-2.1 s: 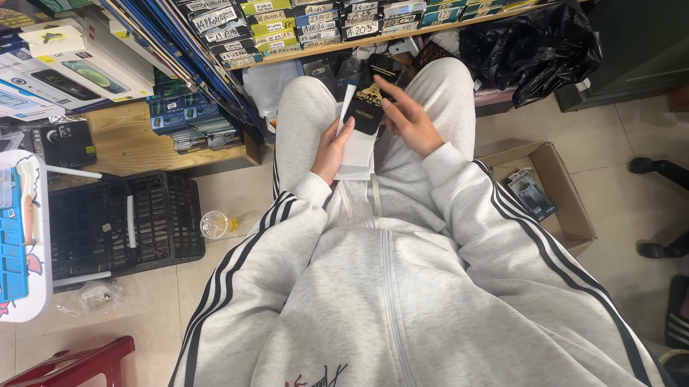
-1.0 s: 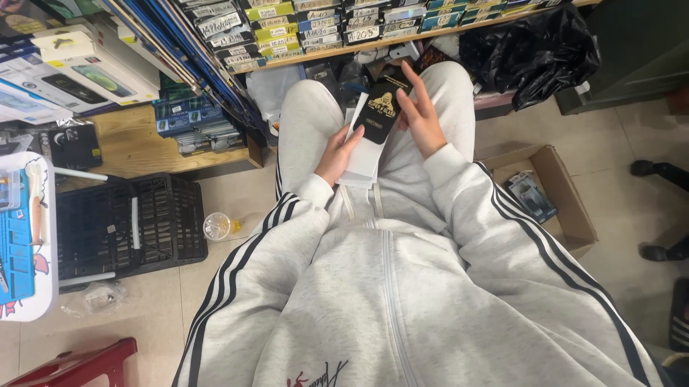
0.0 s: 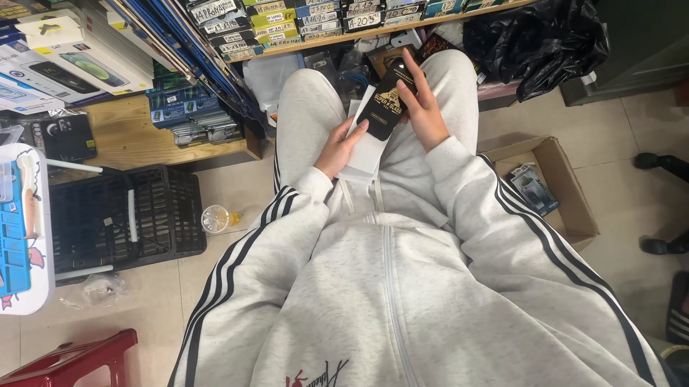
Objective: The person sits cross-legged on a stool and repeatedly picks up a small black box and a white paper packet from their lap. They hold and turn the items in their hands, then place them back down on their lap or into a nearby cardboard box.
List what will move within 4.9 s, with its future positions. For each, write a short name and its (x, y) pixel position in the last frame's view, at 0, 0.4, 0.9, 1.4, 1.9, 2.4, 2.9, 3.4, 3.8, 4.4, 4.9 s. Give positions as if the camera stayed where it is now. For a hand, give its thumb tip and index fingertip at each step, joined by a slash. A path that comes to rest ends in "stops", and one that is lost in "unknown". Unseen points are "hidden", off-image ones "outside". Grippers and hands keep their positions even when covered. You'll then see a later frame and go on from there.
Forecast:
black screen protector with gold logo: (388, 100) (380, 89) (387, 99) (369, 85) (381, 93) (374, 90) (364, 82) (378, 92) (379, 94) (385, 95) (388, 100)
translucent white sleeve: (358, 116) (350, 111) (358, 115) (343, 108) (352, 111) (347, 109) (339, 106) (351, 111) (352, 111) (355, 112) (357, 115)
left hand: (366, 122)/(376, 120) (362, 115)/(369, 106) (372, 120)/(378, 117) (354, 112)/(359, 103) (364, 115)/(371, 110) (356, 115)/(366, 113) (350, 112)/(354, 101) (365, 114)/(371, 108) (360, 118)/(370, 116) (368, 116)/(374, 108) (365, 123)/(374, 120)
right hand: (399, 81)/(404, 50) (366, 121)/(350, 111) (403, 83)/(406, 50) (365, 118)/(349, 114) (401, 83)/(386, 74) (394, 89)/(389, 63) (365, 122)/(348, 119) (394, 87)/(386, 67) (385, 98)/(380, 70) (389, 90)/(372, 82) (391, 90)/(387, 62)

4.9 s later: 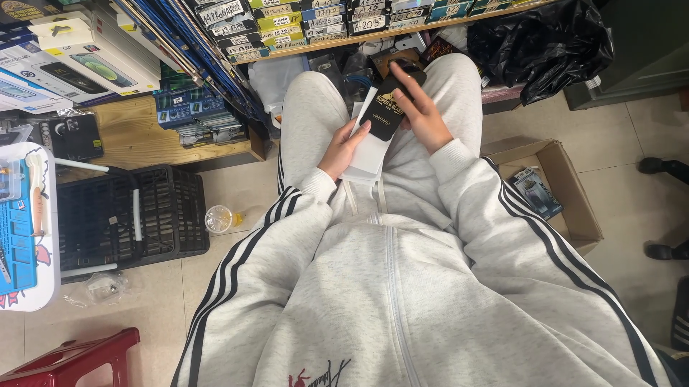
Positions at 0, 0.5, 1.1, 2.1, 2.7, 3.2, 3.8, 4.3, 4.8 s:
black screen protector with gold logo: (392, 101) (387, 95) (389, 99) (384, 94) (373, 84) (384, 95) (387, 94) (393, 103) (387, 95)
translucent white sleeve: (362, 116) (358, 113) (360, 114) (355, 113) (346, 108) (357, 113) (358, 112) (364, 117) (357, 113)
left hand: (369, 124)/(378, 121) (369, 117)/(376, 109) (368, 121)/(378, 119) (363, 117)/(373, 115) (359, 111)/(363, 102) (364, 118)/(374, 115) (364, 120)/(373, 113) (371, 124)/(380, 121) (369, 118)/(375, 110)
right hand: (396, 92)/(391, 64) (374, 113)/(357, 108) (395, 92)/(389, 67) (388, 101)/(380, 75) (379, 118)/(368, 126) (402, 86)/(397, 66) (378, 116)/(361, 107) (403, 86)/(407, 55) (376, 118)/(362, 106)

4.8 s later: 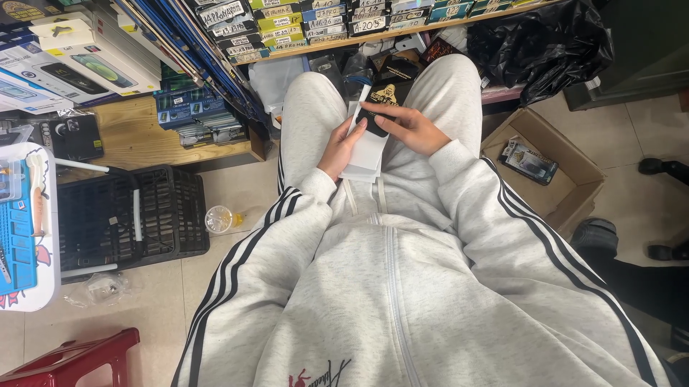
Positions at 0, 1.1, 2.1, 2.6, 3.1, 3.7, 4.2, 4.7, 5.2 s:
black screen protector with gold logo: (386, 96) (387, 96) (386, 95) (389, 95) (391, 98) (417, 73) (410, 74) (405, 82) (398, 95)
translucent white sleeve: (357, 114) (358, 114) (358, 113) (358, 113) (362, 116) (373, 145) stops
stack of white sleeved packets: (365, 153) (366, 153) (366, 152) (366, 152) (367, 152) (358, 115) stops
left hand: (369, 119)/(375, 111) (367, 120)/(375, 122) (369, 117)/(377, 111) (372, 118)/(378, 109) (372, 114)/(379, 110) (371, 124)/(380, 126) stops
right hand: (376, 119)/(362, 107) (379, 116)/(366, 98) (379, 110)/(365, 105) (405, 86)/(412, 68) (394, 93)/(392, 98) (424, 76)/(424, 64) (412, 82)/(413, 70) (403, 88)/(403, 82) (408, 89)/(420, 61)

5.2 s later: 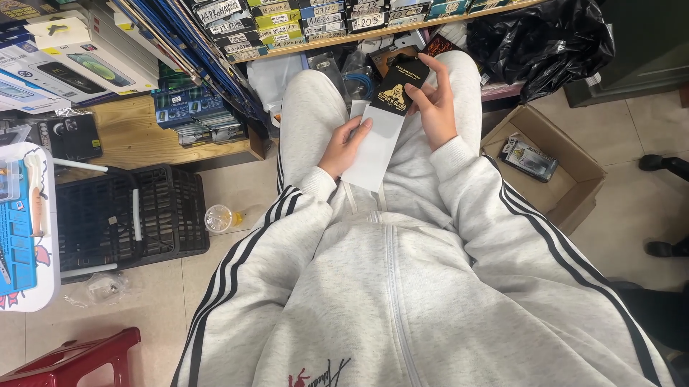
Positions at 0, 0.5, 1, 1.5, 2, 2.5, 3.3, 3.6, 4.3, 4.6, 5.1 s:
black screen protector with gold logo: (397, 92) (388, 100) (378, 106) hidden hidden hidden hidden hidden hidden hidden hidden
translucent white sleeve: (372, 147) (372, 148) (370, 147) (368, 146) (385, 120) (540, 116) (500, 198) (501, 196) (486, 193) (483, 182) (481, 181)
stack of white sleeved packets: (357, 112) (357, 112) (355, 112) (355, 111) (362, 159) (367, 140) (376, 140) stops
open cardboard box: (540, 169) (540, 169) (540, 169) (540, 169) (540, 169) (540, 169) (540, 169) (548, 170) (532, 181) (530, 179) (521, 184)
right hand: (408, 87)/(419, 58) (398, 93)/(398, 74) (392, 101)/(386, 93) (379, 111)/(375, 106) (400, 92)/(405, 85) (578, 120)/(579, 120) (509, 210)/(513, 211) (500, 206)/(505, 209) (474, 209)/(480, 220) (468, 197)/(473, 205) (484, 191)/(487, 193)

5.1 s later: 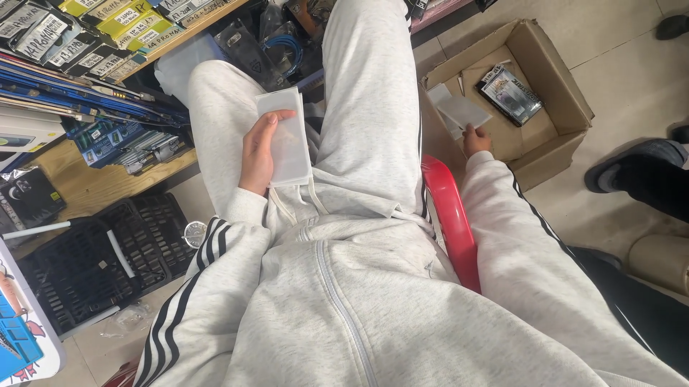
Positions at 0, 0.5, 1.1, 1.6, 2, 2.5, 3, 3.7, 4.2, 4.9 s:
translucent white sleeve: (464, 112) (462, 97) hidden hidden hidden hidden hidden hidden hidden hidden
stack of white sleeved packets: (285, 137) (281, 141) (279, 141) (262, 173) (265, 185) (267, 183) (268, 175) (260, 173) (263, 172) (269, 151)
black screen protector with gold logo: hidden hidden hidden hidden hidden (281, 70) (279, 60) (275, 58) (305, 28) (275, 78)
translucent white sleeve: hidden hidden hidden (270, 125) (273, 130) (266, 132) (269, 127) (264, 129) (263, 124) (245, 111)
open cardboard box: (505, 109) (505, 110) (501, 122) stops
left hand: (272, 115)/(294, 113) (275, 129)/(290, 114) (281, 132)/(269, 104) (261, 131)/(253, 107) (268, 137)/(270, 136) (266, 134)/(270, 137) (270, 126)/(273, 126) (265, 123)/(273, 124) (260, 118)/(268, 118) (260, 119)/(271, 122)
right hand: (468, 124)/(473, 124) (456, 110)/(461, 108) (280, 67)/(282, 58) (273, 70)/(274, 64) (282, 74)/(285, 83) (283, 60)/(291, 72) (277, 68)/(288, 78) (278, 67)/(284, 75) (324, 13)/(321, 24) (273, 60)/(290, 12)

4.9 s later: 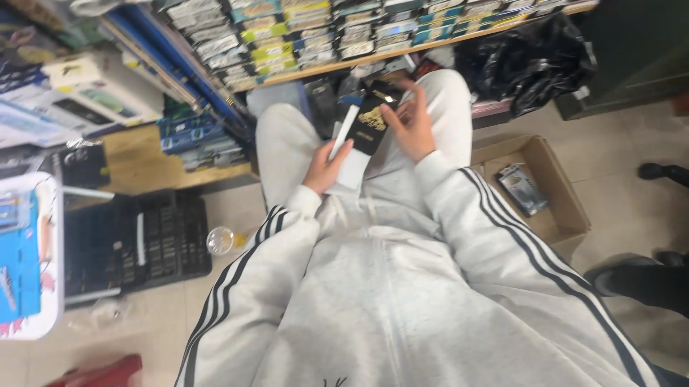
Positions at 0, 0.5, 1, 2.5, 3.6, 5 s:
black screen protector with gold logo: (375, 117) (363, 111) (365, 110) (373, 120) (362, 110) (356, 107)
translucent white sleeve: (342, 134) (335, 130) (335, 130) (343, 134) (334, 129) (329, 127)
left hand: (354, 142)/(356, 148) (347, 134)/(350, 143) (344, 136)/(349, 140) (354, 141)/(355, 153) (343, 136)/(347, 140) (340, 133)/(345, 136)
right hand: (380, 105)/(401, 79) (363, 128)/(353, 107) (363, 127)/(352, 127) (382, 107)/(387, 76) (363, 129)/(353, 132) (354, 141)/(344, 143)

